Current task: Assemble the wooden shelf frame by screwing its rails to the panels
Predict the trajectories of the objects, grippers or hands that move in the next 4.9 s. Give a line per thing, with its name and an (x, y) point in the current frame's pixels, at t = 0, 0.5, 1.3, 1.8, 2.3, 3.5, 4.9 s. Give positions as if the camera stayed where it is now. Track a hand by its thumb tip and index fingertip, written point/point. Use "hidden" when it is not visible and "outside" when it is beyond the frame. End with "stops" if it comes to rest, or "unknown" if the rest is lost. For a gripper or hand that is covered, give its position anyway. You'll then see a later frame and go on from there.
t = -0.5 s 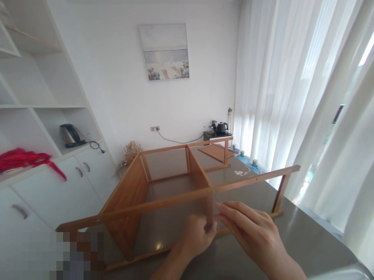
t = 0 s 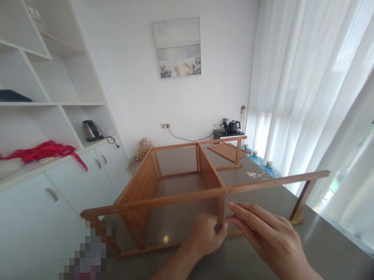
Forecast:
wooden shelf frame with panels: (184, 187) (186, 184) (186, 186) (185, 185) (185, 184) (184, 182) (194, 164)
small metal hex key: (230, 198) hidden hidden (229, 200) (230, 199) (253, 215) hidden
left hand: (225, 226)/(222, 235) (224, 224)/(222, 235) (223, 223)/(220, 234) (223, 224)/(220, 235) (223, 224)/(218, 236) (223, 238)/(216, 236) (214, 198)/(201, 190)
right hand: (235, 217)/(230, 206) (233, 220)/(231, 207) (232, 221)/(231, 208) (231, 218)/(230, 208) (231, 218)/(231, 207) (265, 227)/(259, 220) (265, 255)/(253, 229)

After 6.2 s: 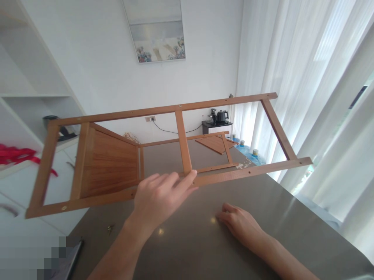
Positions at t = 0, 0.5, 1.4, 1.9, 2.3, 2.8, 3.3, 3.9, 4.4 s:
left hand: (193, 185)/(193, 173) (193, 185)/(194, 173) (188, 183)/(194, 172) (188, 183)/(194, 172) (188, 182)/(194, 172) (188, 181)/(189, 171) (185, 182)/(176, 194) (187, 183)/(177, 194) (179, 182)/(177, 194)
right hand: (223, 216)/(223, 225) (228, 213)/(224, 222) (208, 191)/(205, 192) (203, 187)/(198, 186) (201, 186)/(196, 186) (200, 187)/(194, 189) stops

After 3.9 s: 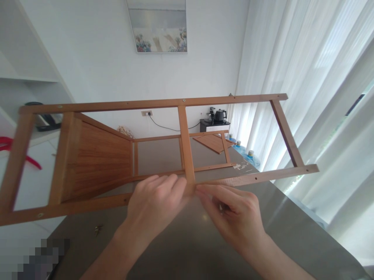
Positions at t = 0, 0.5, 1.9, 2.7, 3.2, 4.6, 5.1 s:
wooden shelf frame with panels: (172, 145) (172, 145) (172, 148) (164, 152) (156, 155) (163, 151) (167, 150)
left hand: (186, 185)/(176, 198) (179, 184)/(176, 197) (180, 186)/(175, 197) (179, 186)/(176, 197) (174, 187)/(176, 197) (180, 186)/(176, 196) (194, 192)/(195, 170)
right hand: (205, 192)/(197, 192) (203, 193)/(198, 193) (208, 195)/(202, 198) (205, 196)/(207, 215) (202, 200)/(197, 204) (207, 211)/(186, 197) (204, 201)/(199, 186)

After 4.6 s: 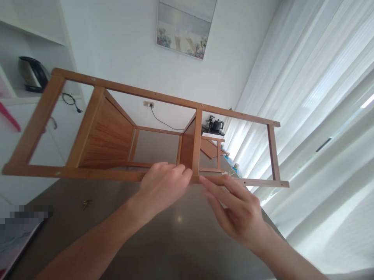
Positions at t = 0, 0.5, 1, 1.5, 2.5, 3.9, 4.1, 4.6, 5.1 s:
wooden shelf frame with panels: (175, 142) (180, 143) (185, 142) (185, 142) (200, 144) (188, 136) (184, 135) (184, 139) (180, 143)
small metal hex key: hidden (215, 181) (218, 186) (220, 190) hidden (212, 123) (211, 123) (216, 144) hidden
left hand: (184, 175)/(180, 182) (196, 182)/(199, 164) (189, 180)/(195, 175) (191, 180)/(196, 174) (199, 180)/(191, 178) (201, 154)/(189, 150) (201, 148)/(194, 147) (202, 161)/(197, 161) (209, 182)/(195, 177)
right hand: (210, 194)/(199, 179) (211, 186)/(208, 174) (212, 194)/(209, 184) (214, 190)/(210, 190) (228, 197)/(212, 194) (215, 122)/(208, 124) (216, 122)/(207, 124) (223, 146)/(210, 151) (232, 196)/(217, 188)

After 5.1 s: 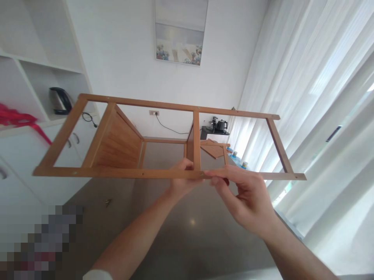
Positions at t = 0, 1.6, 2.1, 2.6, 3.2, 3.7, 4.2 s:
small metal hex key: hidden (208, 177) (210, 186) (213, 190) (215, 195) (214, 195) (212, 182)
right hand: (215, 182)/(202, 175) (207, 184)/(204, 174) (213, 192)/(207, 180) (212, 191)/(218, 200) (215, 201)/(205, 189) (215, 203)/(208, 194) (213, 193)/(215, 202)

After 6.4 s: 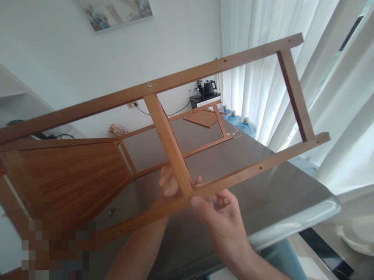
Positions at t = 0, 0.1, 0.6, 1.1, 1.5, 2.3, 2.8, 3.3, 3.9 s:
wooden shelf frame with panels: (164, 149) (165, 149) (171, 147) (163, 141) (149, 140) (131, 150) (136, 149) (133, 150) (148, 149)
small metal hex key: hidden hidden hidden (222, 197) (248, 250) hidden hidden hidden hidden
small metal screw: hidden hidden hidden (190, 186) (176, 173) hidden hidden hidden hidden
right hand: (194, 197)/(196, 195) (196, 197)/(197, 195) (197, 193)/(197, 188) (199, 186)/(220, 211) (210, 204)/(199, 194) (169, 109)/(155, 108) (164, 106)/(156, 97) (161, 107)/(153, 103) (151, 99)/(167, 101)

